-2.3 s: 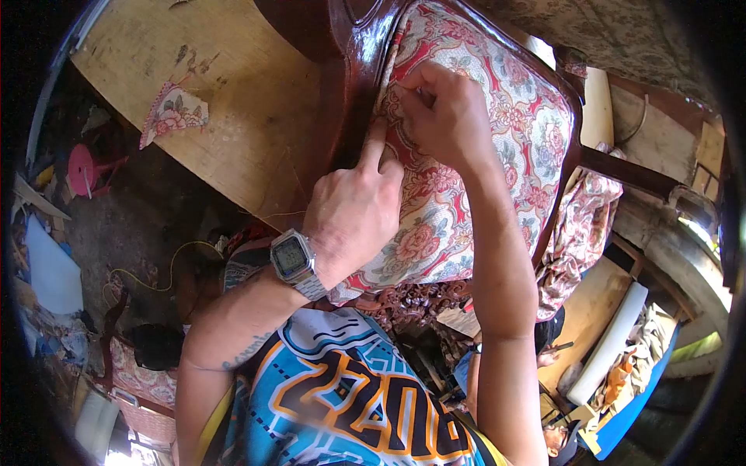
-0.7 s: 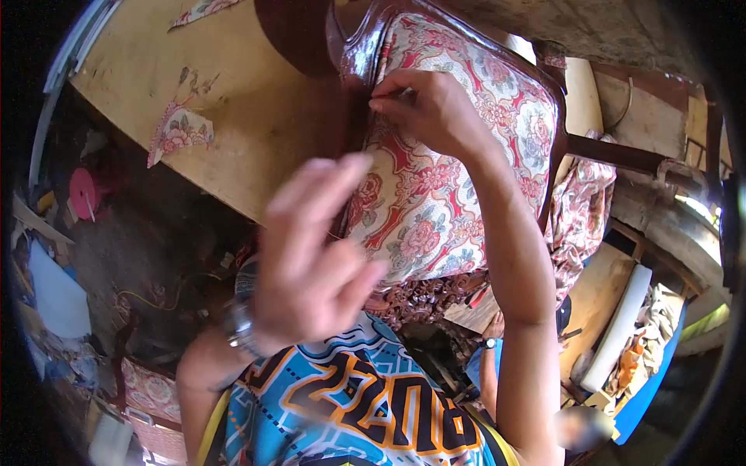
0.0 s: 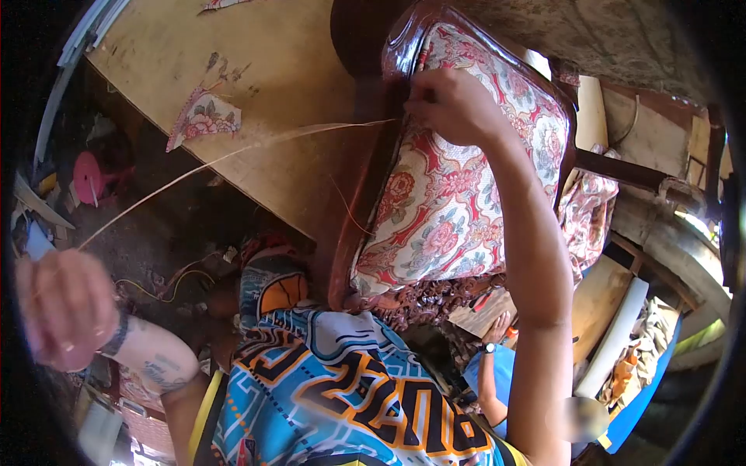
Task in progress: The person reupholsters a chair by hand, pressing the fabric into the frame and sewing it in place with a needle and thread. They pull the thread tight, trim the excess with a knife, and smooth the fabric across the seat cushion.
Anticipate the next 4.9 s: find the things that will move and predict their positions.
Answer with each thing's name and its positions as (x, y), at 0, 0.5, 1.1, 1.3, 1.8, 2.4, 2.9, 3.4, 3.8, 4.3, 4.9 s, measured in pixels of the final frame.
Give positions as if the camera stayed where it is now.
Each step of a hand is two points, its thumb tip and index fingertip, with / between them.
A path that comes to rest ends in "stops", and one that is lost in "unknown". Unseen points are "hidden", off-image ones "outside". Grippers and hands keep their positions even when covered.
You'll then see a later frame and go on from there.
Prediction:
tan sewing thread: (239, 150) (244, 89) (284, 85) (274, 84) (215, 153) hidden hidden (353, 306) (363, 318) (371, 226) (390, 205)
right hand: (413, 103)/(417, 95) (425, 91)/(428, 74) (414, 149)/(413, 133) (412, 144)/(415, 137) (580, 291)/(548, 308) (430, 429)/(435, 429) (430, 215)/(471, 213) (397, 167)/(422, 157) (403, 176)/(410, 181) (349, 320)/(344, 306) (356, 368)/(345, 356)

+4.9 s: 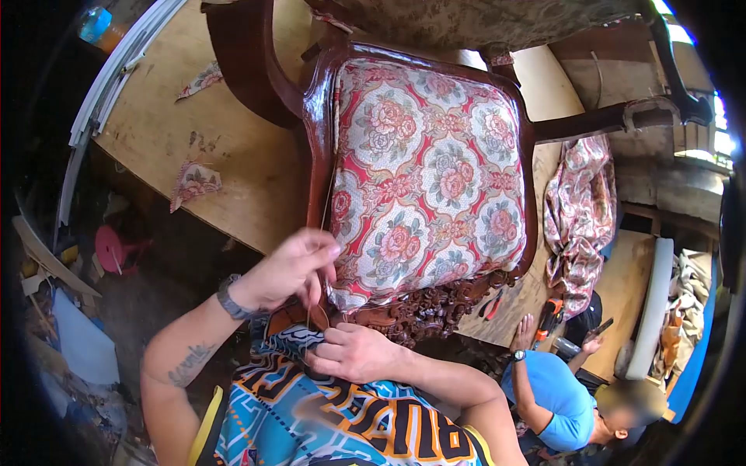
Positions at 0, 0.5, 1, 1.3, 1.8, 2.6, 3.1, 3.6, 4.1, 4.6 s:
tan sewing thread: (324, 216) (322, 162) hidden hidden hidden hidden hidden (253, 196) (195, 218) (234, 151)
curved metal needle: hidden hidden (425, 155) (366, 131) (336, 139) (347, 128) (348, 123) hidden hidden hidden
left hand: (337, 245)/(340, 255) (320, 167)/(322, 151) (331, 210)/(338, 208) (338, 227)/(340, 196) (330, 237)/(329, 199) (330, 238)/(330, 199) (331, 237)/(330, 200) (217, 219)/(201, 174) (74, 370)/(76, 370) unknown
right hand: (328, 368)/(315, 356) (365, 314)/(364, 304) (426, 162)/(419, 160) (360, 137)/(365, 135) (338, 136)/(343, 132) (341, 138)/(346, 134) (340, 143)/(350, 139) (329, 136)/(338, 131) (328, 143)/(339, 135) (329, 84)/(347, 43)

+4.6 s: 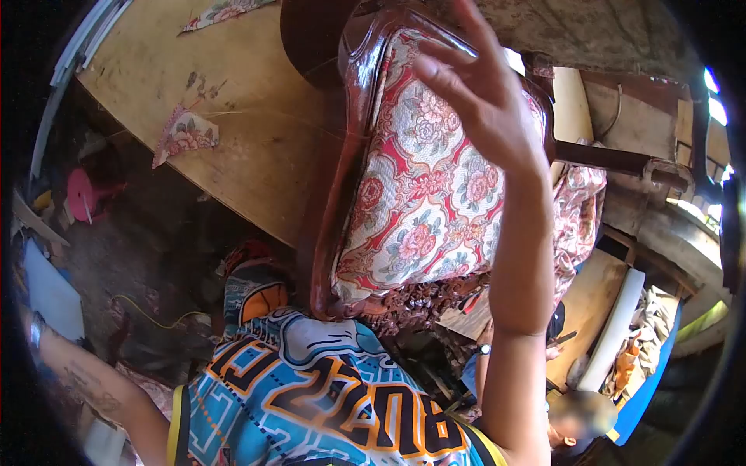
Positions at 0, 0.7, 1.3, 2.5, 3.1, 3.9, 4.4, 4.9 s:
tan sewing thread: (268, 116) (300, 138) hidden (343, 230) (329, 177) hidden hidden hidden
curved metal needle: hidden hidden hidden hidden hidden (453, 149) (388, 131) (388, 138)
right hand: (428, 64)/(444, 18) (381, 149)/(382, 151) (542, 386)/(542, 379) (374, 164)/(399, 147) (621, 292)/(613, 296) (443, 150)/(448, 150) (389, 132)/(395, 132) (388, 137)/(395, 135)

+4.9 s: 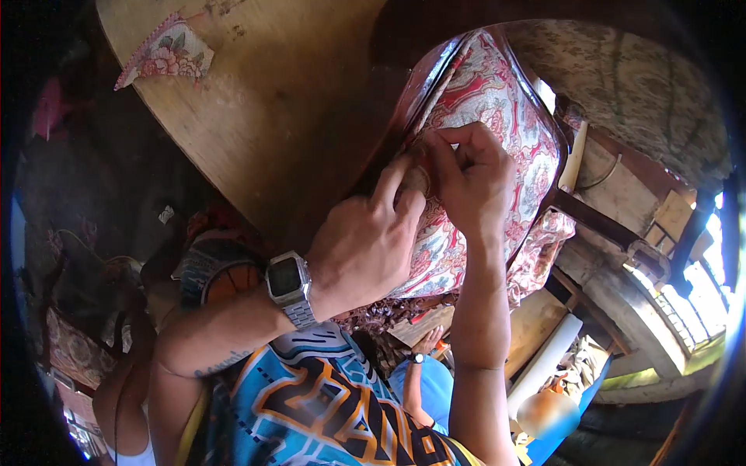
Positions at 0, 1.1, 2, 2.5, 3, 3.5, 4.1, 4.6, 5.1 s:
tan sewing thread: hidden hidden (304, 240) (316, 245) (269, 239) (168, 224) (32, 237) (338, 121) (379, 125)
curved metal needle: (434, 141) (423, 138) (415, 142) hidden hidden hidden hidden hidden hidden
left hand: (405, 225)/(408, 190) (411, 224)/(408, 196) (416, 237)/(407, 211) (409, 241)/(405, 222) (398, 313)/(389, 305) unknown
right hand: (435, 141)/(442, 141) (432, 134)/(438, 138) (421, 146)/(429, 140) (427, 154)/(431, 138) (416, 136)/(433, 137) (417, 131)/(431, 124) (414, 142)/(422, 134) (461, 195)/(462, 171) (397, 196)/(404, 185)

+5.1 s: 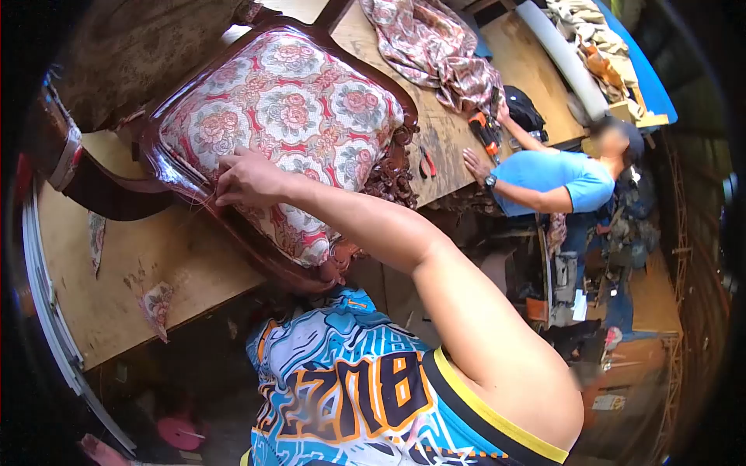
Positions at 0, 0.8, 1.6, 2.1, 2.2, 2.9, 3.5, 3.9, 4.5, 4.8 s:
tan sewing thread: (192, 207) hidden (248, 251) (242, 254) (250, 252) (267, 249) (263, 233) (289, 266) (292, 251) hidden
curved metal needle: hidden hidden hidden hidden hidden hidden (300, 251) (323, 276) (305, 236) (292, 181)
right hand: (224, 206)/(223, 198) (444, 189)/(444, 190) (510, 279)/(514, 280) (224, 203)/(236, 169) (225, 199)/(230, 170) (236, 201)/(243, 193) (293, 259)/(295, 262) (319, 285)/(311, 283) (309, 241)/(313, 243) (291, 183)/(298, 188)

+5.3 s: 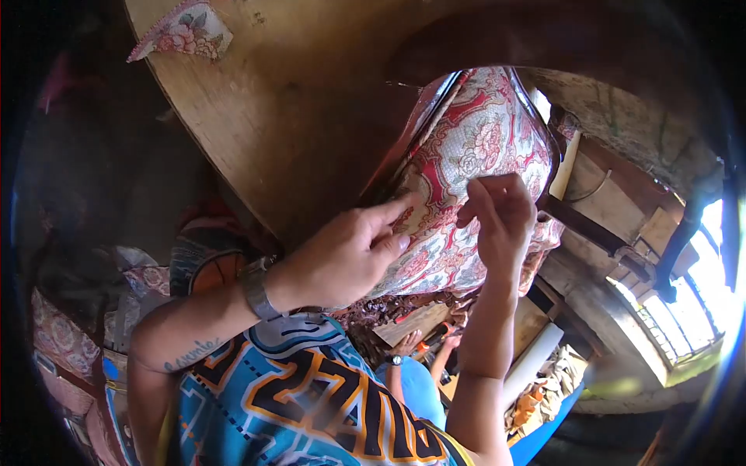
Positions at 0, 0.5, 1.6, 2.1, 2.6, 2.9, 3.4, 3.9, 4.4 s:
tan sewing thread: hidden hidden hidden hidden hidden (378, 220) (321, 334) (468, 62) (371, 184)
curved metal needle: (472, 179) (423, 144) hidden hidden hidden hidden hidden hidden hidden
left hand: (401, 238)/(411, 205) (372, 249)/(388, 196) (377, 256)/(390, 194) (376, 267)/(387, 193) (374, 261)/(386, 195) (358, 265)/(377, 190) unknown
right hand: (474, 181)/(474, 182) (433, 148)/(439, 147) (434, 151)/(435, 147) (429, 155)/(432, 155) (425, 159)/(436, 162) (423, 162)/(427, 150) (442, 167)/(445, 137) (512, 199)/(519, 178) (429, 202)/(434, 194)

